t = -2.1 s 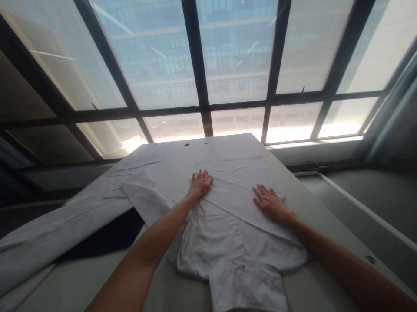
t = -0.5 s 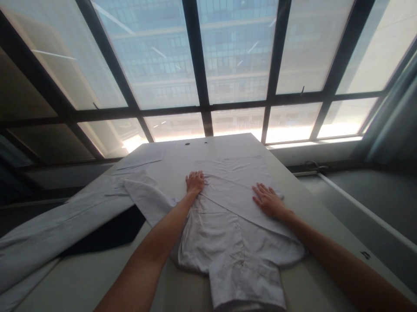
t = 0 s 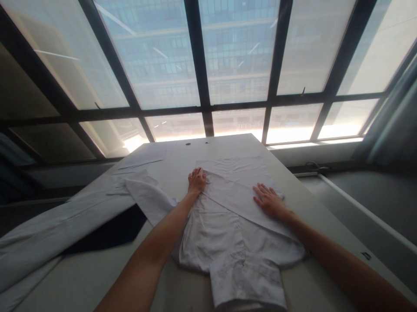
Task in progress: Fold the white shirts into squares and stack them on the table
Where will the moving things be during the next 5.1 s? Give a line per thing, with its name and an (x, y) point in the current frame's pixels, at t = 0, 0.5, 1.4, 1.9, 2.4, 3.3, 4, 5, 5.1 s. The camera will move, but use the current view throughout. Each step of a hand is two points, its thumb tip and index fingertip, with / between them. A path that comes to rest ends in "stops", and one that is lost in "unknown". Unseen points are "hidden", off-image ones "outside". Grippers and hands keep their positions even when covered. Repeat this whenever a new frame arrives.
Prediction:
left hand: (204, 174)/(204, 170) (207, 177)/(204, 173) (207, 176)/(204, 172) (213, 179)/(215, 175) stops

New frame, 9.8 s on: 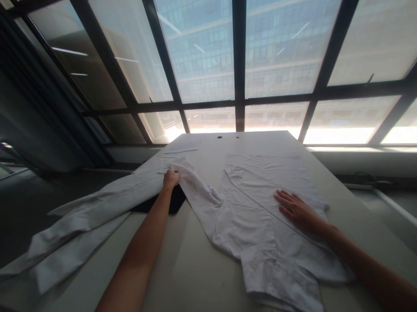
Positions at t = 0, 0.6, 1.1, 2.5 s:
left hand: (179, 175)/(178, 172) (215, 169)/(219, 157) (243, 205)/(256, 199) (248, 212)/(259, 207)
right hand: (280, 209)/(273, 196) (280, 208)/(274, 196) (280, 208)/(274, 195) (238, 182)/(244, 186)

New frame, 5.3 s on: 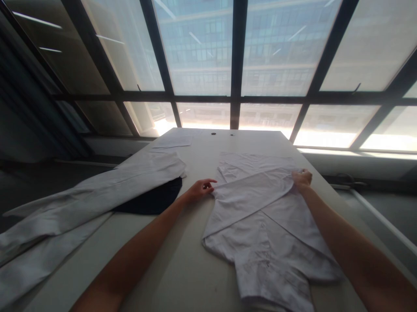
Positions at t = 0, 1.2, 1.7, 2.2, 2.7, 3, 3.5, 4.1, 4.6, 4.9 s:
left hand: (215, 189)/(217, 183) (215, 188)/(217, 184) (215, 187)/(218, 183) (212, 189)/(214, 188) (210, 187)/(212, 184) (218, 219)/(210, 219) (215, 225)/(205, 228) (209, 190)/(210, 191) (229, 204)/(229, 191) (227, 226)/(234, 208)

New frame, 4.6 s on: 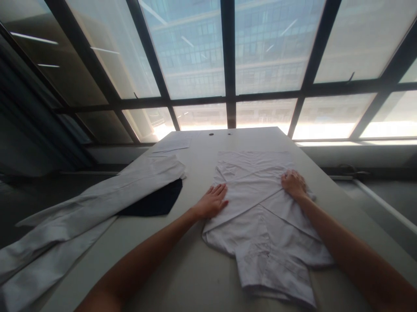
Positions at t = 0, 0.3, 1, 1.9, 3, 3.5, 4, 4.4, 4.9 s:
left hand: (229, 201)/(229, 189) (227, 222)/(233, 204) (213, 193)/(219, 186) (212, 190)/(213, 182) (225, 212)/(233, 210) (225, 219)/(234, 206) unknown
right hand: (284, 174)/(286, 174) (284, 174)/(286, 174) (284, 174)/(287, 174) (238, 216)/(238, 214) (290, 179)/(288, 173) (289, 176)/(291, 172) (285, 166)/(287, 162) (285, 162)/(286, 158) (262, 190)/(258, 185)

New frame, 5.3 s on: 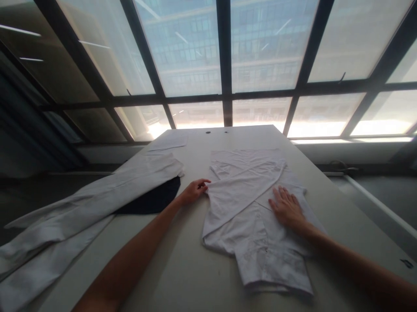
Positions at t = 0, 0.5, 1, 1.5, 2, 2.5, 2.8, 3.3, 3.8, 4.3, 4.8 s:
left hand: (209, 188)/(211, 184) (209, 189)/(210, 183) (207, 186)/(210, 182) (208, 187)/(210, 182) (207, 188)/(210, 182) (207, 187)/(214, 182) (221, 199)/(225, 189) (221, 243)/(232, 221) (219, 198)/(223, 188) (216, 198)/(219, 188) (225, 216)/(232, 201)
right hand: (271, 200)/(273, 189) (213, 246)/(218, 250) (205, 245)/(207, 247) (203, 253)/(207, 252) (206, 235)/(207, 235) (215, 231)/(212, 235) (227, 189)/(221, 181) (227, 189)/(225, 178) (227, 189)/(227, 177) (208, 238)/(205, 233) (218, 216)/(214, 217)

